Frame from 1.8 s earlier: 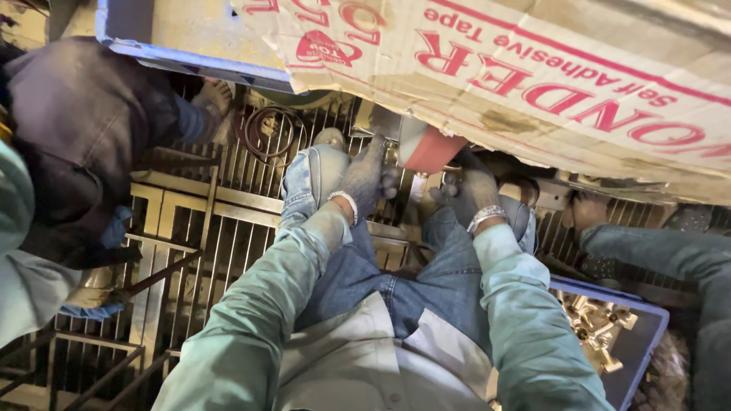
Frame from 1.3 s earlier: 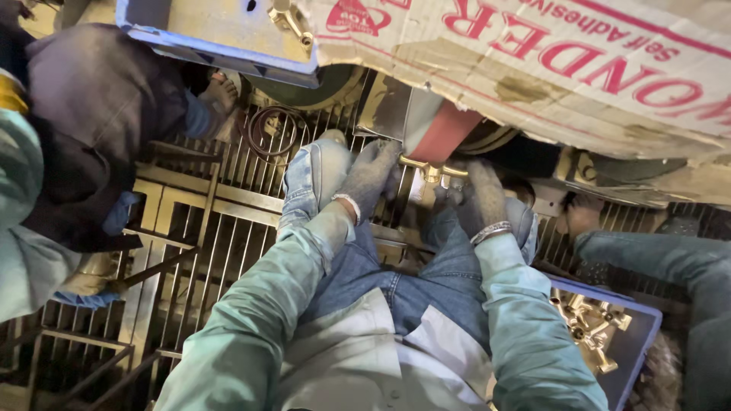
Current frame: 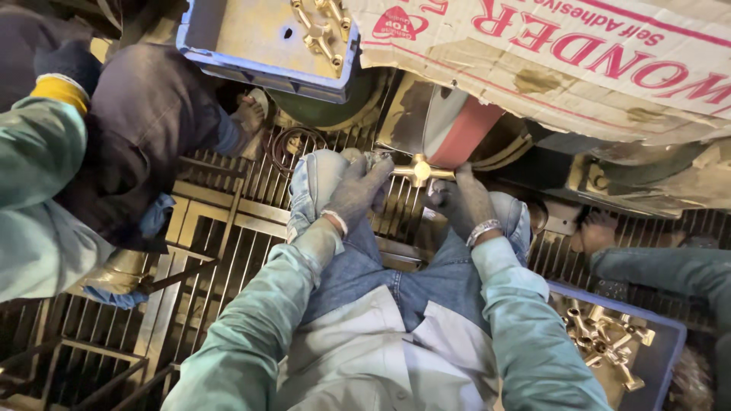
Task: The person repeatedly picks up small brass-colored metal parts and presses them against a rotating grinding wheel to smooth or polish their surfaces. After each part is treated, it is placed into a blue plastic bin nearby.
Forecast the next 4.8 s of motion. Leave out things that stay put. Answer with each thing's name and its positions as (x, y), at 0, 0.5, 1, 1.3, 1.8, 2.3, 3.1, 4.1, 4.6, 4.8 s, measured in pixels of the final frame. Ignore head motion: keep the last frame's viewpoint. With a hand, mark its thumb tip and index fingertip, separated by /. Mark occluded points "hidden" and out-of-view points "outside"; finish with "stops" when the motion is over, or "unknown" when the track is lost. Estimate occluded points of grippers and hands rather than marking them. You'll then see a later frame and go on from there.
brass cross-shaped pipe fitting: (420, 171) (418, 168) (413, 164) (412, 158) (418, 165) (465, 220) (446, 179) (438, 176) (457, 177) (470, 193)
left hand: (389, 164)/(387, 171) (388, 159)/(386, 165) (385, 141)/(385, 159) (385, 132)/(389, 158) (380, 141)/(385, 154) (397, 188)/(408, 192) (407, 142)/(420, 157) (406, 143)/(415, 166) (421, 157)/(416, 149) (429, 207)/(418, 162)
right hand: (442, 186)/(439, 174) (448, 159)/(428, 159) (449, 160)/(440, 168) (428, 183)/(430, 175) (463, 164)/(445, 172) (439, 236)/(444, 231) (486, 186)/(474, 183) (468, 161)/(463, 154) (508, 164)/(480, 169) (531, 191)/(505, 183)

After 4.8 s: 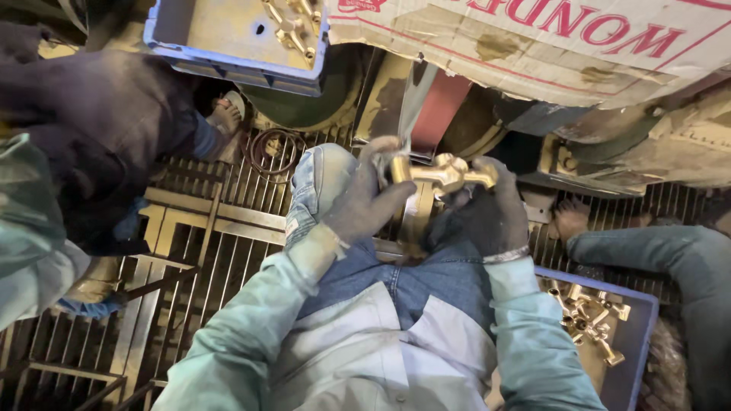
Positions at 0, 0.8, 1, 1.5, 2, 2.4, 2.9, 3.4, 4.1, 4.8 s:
brass cross-shaped pipe fitting: (445, 174) (396, 159) (395, 160) (394, 157) (389, 151) (396, 152) (438, 198) (434, 170) (426, 179) (431, 166)
left hand: (407, 188)/(394, 146) (371, 153)/(366, 161) (369, 154)/(361, 158) (363, 142)/(362, 148) (363, 121)/(368, 147) (362, 131)/(366, 136) (403, 214)/(395, 176) (423, 181)/(420, 169) (419, 172)/(417, 167) (420, 166)/(415, 170)
right hand: (503, 169)/(478, 163) (425, 136)/(394, 148) (427, 144)/(405, 156) (432, 149)/(416, 156) (408, 187)/(415, 173) (443, 152)/(425, 165) (425, 218)/(445, 178) (430, 185)/(436, 162) (436, 161)/(433, 163) (446, 141)/(429, 180)

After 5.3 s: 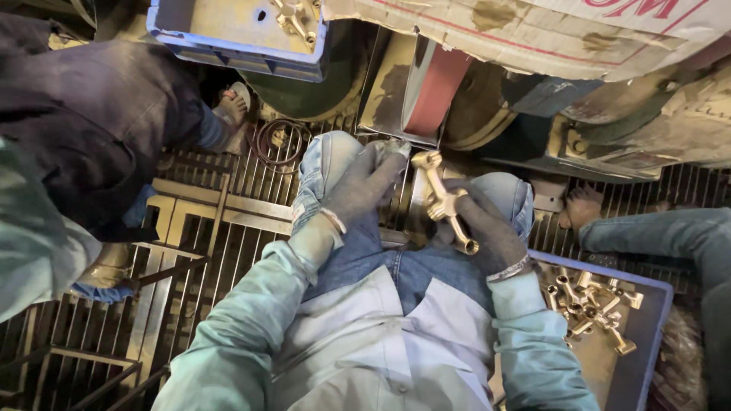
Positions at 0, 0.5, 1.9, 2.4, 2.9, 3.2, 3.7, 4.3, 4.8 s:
brass cross-shaped pipe fitting: (444, 203) (426, 155) (412, 155) (407, 154) (407, 173) (375, 143) (255, 10) stops
left hand: (404, 155)/(400, 162) (392, 125)/(400, 145) (378, 122)/(386, 143) (371, 119)/(381, 143) (383, 126)/(383, 145) (341, 101)/(343, 103) (338, 91)/(359, 108) (376, 164)/(379, 160) (391, 162)/(394, 163)
right hand: (461, 198)/(440, 184) (457, 152)/(450, 151) (439, 145)/(437, 151) (434, 149)/(433, 152) (421, 205)/(428, 184) (415, 205)/(419, 183) (418, 191)/(418, 176) (591, 307)/(637, 315) (577, 314)/(587, 321)

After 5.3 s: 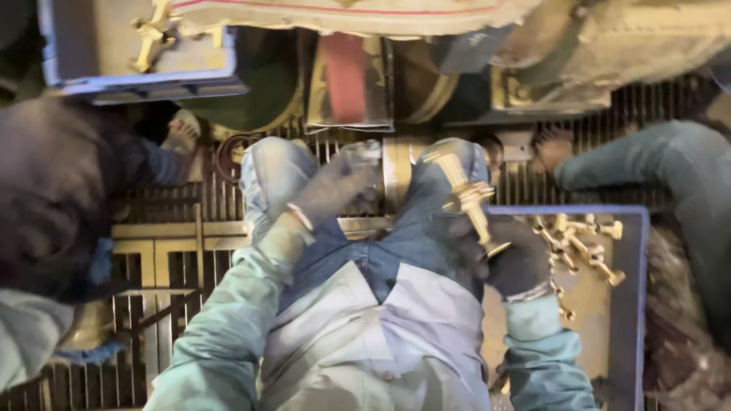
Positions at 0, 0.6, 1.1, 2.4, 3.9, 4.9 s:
brass cross-shaped pipe fitting: (468, 198) (371, 139) (371, 134) (360, 147) (337, 137) (369, 137)
left hand: (372, 168)/(372, 165) (319, 121)/(336, 133) (321, 113)/(332, 122) (312, 149)/(323, 155) (336, 138)/(319, 133) (324, 104)/(341, 118)
right hand: (500, 222)/(460, 226) (414, 130)/(398, 128) (412, 131)/(402, 129) (410, 138)/(398, 138) (341, 163)/(350, 158) (406, 134)/(399, 131)

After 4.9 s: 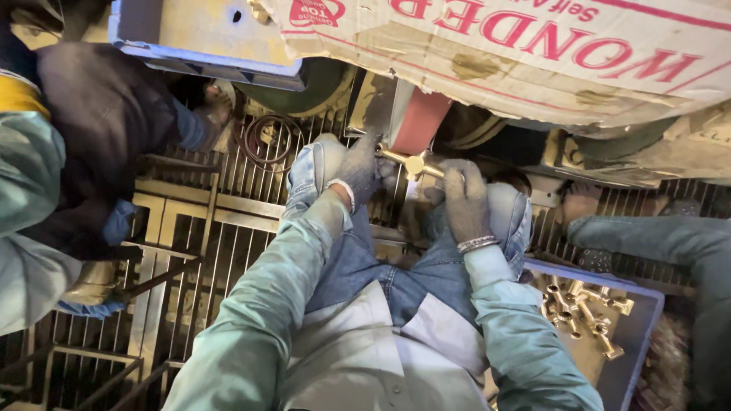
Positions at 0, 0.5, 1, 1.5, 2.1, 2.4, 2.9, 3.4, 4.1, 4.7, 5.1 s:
brass cross-shaped pipe fitting: (413, 166) (417, 166) (412, 164) (421, 165) (436, 177) (425, 185) (390, 159) (388, 154) (384, 146) (383, 147) (380, 165)
left hand: (376, 121)/(390, 140) (373, 137)/(383, 150) (370, 129)/(386, 148) (376, 129)/(385, 149) (397, 185)/(379, 144) (385, 199)/(376, 153) (352, 155)/(351, 158) (355, 148)/(350, 140) (352, 126)/(354, 138) (349, 124)/(357, 138) (338, 133)/(352, 140)
right hand: (452, 173)/(445, 168) (453, 166)/(448, 162) (429, 188)/(438, 154) (446, 178)/(445, 150) (488, 175)/(469, 157) (468, 186)/(458, 169) (434, 145)/(412, 154) (424, 141)/(404, 149) (425, 147)/(414, 150) (410, 167)/(406, 157) (427, 185)/(423, 175)

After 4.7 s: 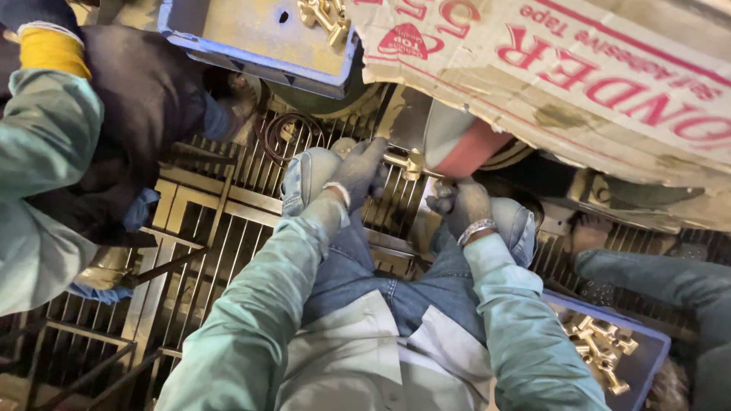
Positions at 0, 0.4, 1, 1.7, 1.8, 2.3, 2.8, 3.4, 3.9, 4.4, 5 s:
brass cross-shaped pipe fitting: (413, 164) (413, 185) (445, 238) (454, 199) (454, 198) (445, 188) (449, 190) (473, 225) (456, 198) (450, 190) (474, 226)
left hand: (383, 139)/(387, 152) (375, 148)/(387, 156) (410, 207)/(412, 190) (421, 178)/(417, 193) (424, 194)/(411, 179) (421, 190)/(417, 184) (418, 190)/(416, 194) (429, 258)/(430, 214) (423, 206)/(419, 173) (418, 188)/(414, 189) (430, 257)/(430, 206)
right hand: (438, 187)/(433, 177) (460, 212)/(456, 200) (423, 264)/(424, 251) (495, 209)/(487, 197) (488, 215)/(481, 198) (450, 209)/(444, 187) (464, 205)/(468, 197) (515, 208)/(499, 194) (488, 180)/(468, 188) (458, 214)/(465, 193) (516, 205)/(498, 196)

